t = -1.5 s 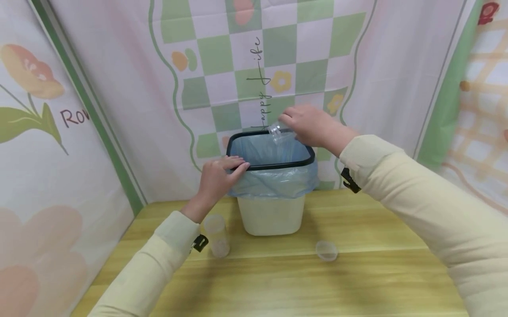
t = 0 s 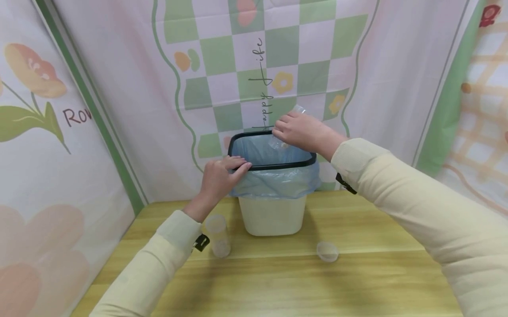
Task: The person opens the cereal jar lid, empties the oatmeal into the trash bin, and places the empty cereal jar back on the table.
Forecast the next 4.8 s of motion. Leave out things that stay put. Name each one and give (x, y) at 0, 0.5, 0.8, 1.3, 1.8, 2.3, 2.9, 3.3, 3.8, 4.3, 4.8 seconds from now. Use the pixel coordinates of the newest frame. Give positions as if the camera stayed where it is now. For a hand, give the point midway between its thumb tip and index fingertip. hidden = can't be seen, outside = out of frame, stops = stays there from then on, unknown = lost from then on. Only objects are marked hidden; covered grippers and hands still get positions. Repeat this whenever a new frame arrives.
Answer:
right hand: (295, 132) (292, 133) (289, 134) (287, 136) (284, 138) (285, 138) (287, 138) (284, 137) (286, 137) (284, 133) (285, 133)

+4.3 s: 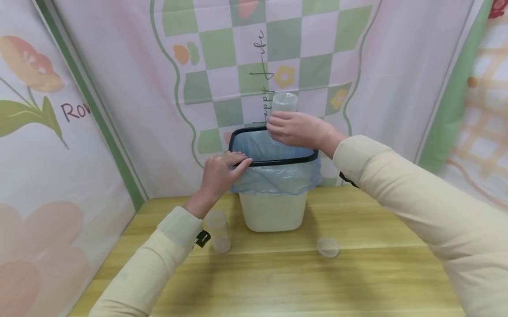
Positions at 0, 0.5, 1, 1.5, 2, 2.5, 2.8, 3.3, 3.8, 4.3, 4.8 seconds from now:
clear plastic jar: (283, 117) (284, 116) (283, 126) (283, 122) (284, 121) (286, 124) (290, 118) (298, 119) (299, 122) (305, 120) (314, 121)
right hand: (286, 128) (287, 128) (287, 133) (287, 130) (287, 131) (290, 133) (295, 122) (302, 118) (309, 120) (316, 121) (327, 121)

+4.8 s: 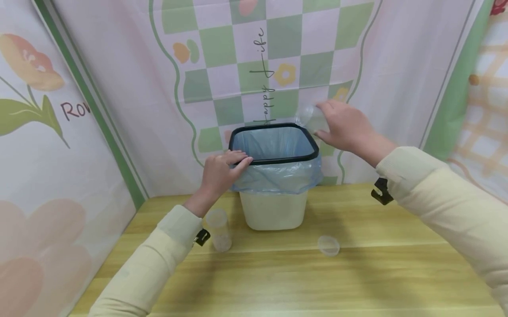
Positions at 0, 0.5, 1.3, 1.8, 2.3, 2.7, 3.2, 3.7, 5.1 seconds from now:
clear plastic jar: (314, 119) (319, 122) (336, 131) (341, 143) (344, 156) (346, 170) (338, 187) (326, 203) (307, 233)
right hand: (327, 119) (334, 123) (348, 137) (352, 148) (353, 158) (354, 167) (346, 184) (336, 199) (317, 228)

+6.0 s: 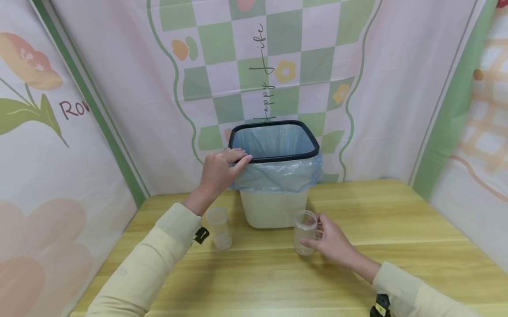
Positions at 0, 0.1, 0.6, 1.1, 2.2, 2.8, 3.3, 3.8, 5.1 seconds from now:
left hand: (260, 157) (260, 157) (261, 157) (258, 154) (225, 184) (222, 206) (227, 220) (230, 226) (235, 233)
right hand: (315, 229) (315, 229) (315, 229) (315, 228) (318, 229) (324, 233) (327, 245) (319, 253) (300, 258)

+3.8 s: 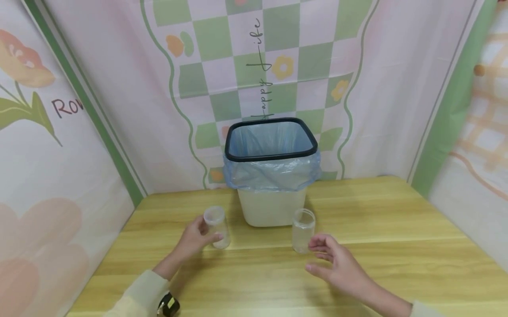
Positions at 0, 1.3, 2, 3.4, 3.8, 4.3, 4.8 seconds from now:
clear plastic jar with lid and oatmeal: (217, 227) (222, 233) (234, 243) (259, 262) (262, 263) (265, 264) (266, 266)
left hand: (228, 225) (233, 232) (245, 243) (271, 261) (275, 263) (276, 265) (278, 267)
right hand: (317, 252) (298, 258) (296, 255) (284, 247) stops

